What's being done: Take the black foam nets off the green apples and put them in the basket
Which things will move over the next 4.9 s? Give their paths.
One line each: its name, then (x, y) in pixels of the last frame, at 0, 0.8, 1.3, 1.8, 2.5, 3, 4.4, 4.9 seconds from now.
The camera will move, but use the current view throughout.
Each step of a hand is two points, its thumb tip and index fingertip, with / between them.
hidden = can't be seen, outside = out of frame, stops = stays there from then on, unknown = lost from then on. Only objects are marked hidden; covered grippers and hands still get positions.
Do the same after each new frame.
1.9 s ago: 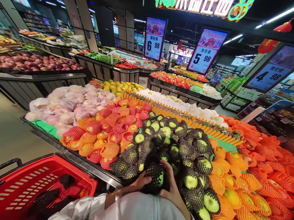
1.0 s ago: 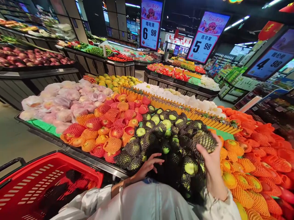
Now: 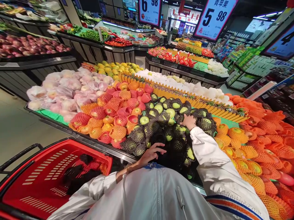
green apple: (170, 113) (170, 113) (170, 113) (170, 113) (174, 107) (160, 139) (157, 153) (156, 138)
left hand: (155, 153)/(165, 152) (157, 153)/(166, 152) (157, 153)/(166, 152) (158, 153)/(166, 152) (156, 148)/(163, 146) (150, 135)/(163, 137) (149, 148)/(161, 144) (148, 136)/(157, 134)
right hand: (178, 124)/(185, 116) (191, 127)/(187, 124) (188, 140)/(188, 138) (178, 134)/(181, 131) (177, 114)/(172, 103) (168, 148)/(159, 133) (168, 156)/(168, 148) unknown

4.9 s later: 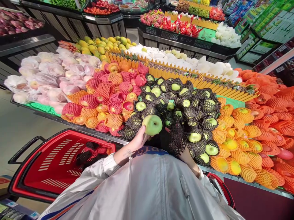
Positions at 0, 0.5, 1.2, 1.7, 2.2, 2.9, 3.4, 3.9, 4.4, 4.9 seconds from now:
green apple: (153, 125) (163, 129) (162, 138) (156, 133) (158, 134) (157, 134) (152, 104) (147, 76) (156, 79) (153, 81)
black foam net: (175, 138) (173, 141) (168, 140) (157, 134) (159, 136) (158, 135) (153, 104) (148, 76) (157, 79) (154, 81)
left hand: (144, 124)/(154, 120) (165, 136)/(163, 119) (159, 147)/(161, 127) (146, 124)/(155, 128) (147, 125)/(158, 128) (145, 125)/(160, 130) unknown

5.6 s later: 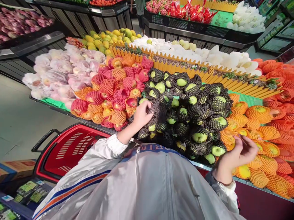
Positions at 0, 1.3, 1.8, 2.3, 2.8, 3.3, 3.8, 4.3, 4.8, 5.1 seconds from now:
green apple in black foam net: (175, 103) hidden (185, 95) (172, 132) (167, 129) (159, 127) (162, 133) (162, 131) (162, 133) (159, 132)
left hand: (151, 112)/(152, 111) (168, 136)/(173, 124) (168, 134)/(169, 121) (171, 137)/(176, 128) (162, 129)/(169, 123) (150, 122)/(164, 126) (153, 127)/(171, 129) (151, 125)/(166, 127) (151, 125)/(163, 125) (148, 121)/(159, 123)
right hand: (236, 141)/(241, 138) (172, 103)/(175, 101) (188, 100)/(188, 95) unknown

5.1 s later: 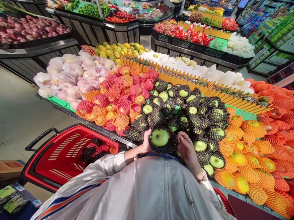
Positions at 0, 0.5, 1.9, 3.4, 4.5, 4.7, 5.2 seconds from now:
green apple in black foam net: (161, 138) (164, 139) (181, 122) (172, 125) stops
green apple: (164, 96) (164, 96) (164, 96) (164, 96) (164, 96) (161, 97) (177, 87)
left hand: (151, 126)/(161, 130) (155, 127)/(169, 130) (161, 128)/(167, 126) (158, 126)/(162, 126) (156, 125)/(159, 125) stops
right hand: (182, 137)/(180, 134) (171, 148)/(175, 139) (174, 129)/(179, 113) (166, 115)/(162, 102) (166, 100)/(166, 92) (164, 99)/(159, 93) (177, 97)/(180, 84)

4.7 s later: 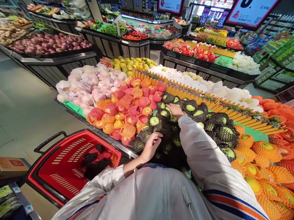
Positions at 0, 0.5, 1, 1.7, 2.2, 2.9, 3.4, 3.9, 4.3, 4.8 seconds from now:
green apple: (169, 110) (186, 103) (181, 127) (173, 163) (175, 162) (177, 159) (174, 161) (177, 163) (183, 165) (179, 162)
black foam net: hidden hidden (168, 146) (168, 147) (173, 152) (177, 160) (174, 163) (177, 161) stops
left hand: (161, 138)/(163, 137) (163, 139)/(165, 138) (173, 167)/(172, 166) (164, 144)/(163, 142) (170, 147)/(167, 145) (172, 151)/(170, 152) (168, 157)/(172, 155) (172, 157)/(176, 154) (171, 158)/(177, 151) (169, 167)/(185, 152)
right hand: (171, 111)/(166, 105) (184, 111)/(188, 99) unknown

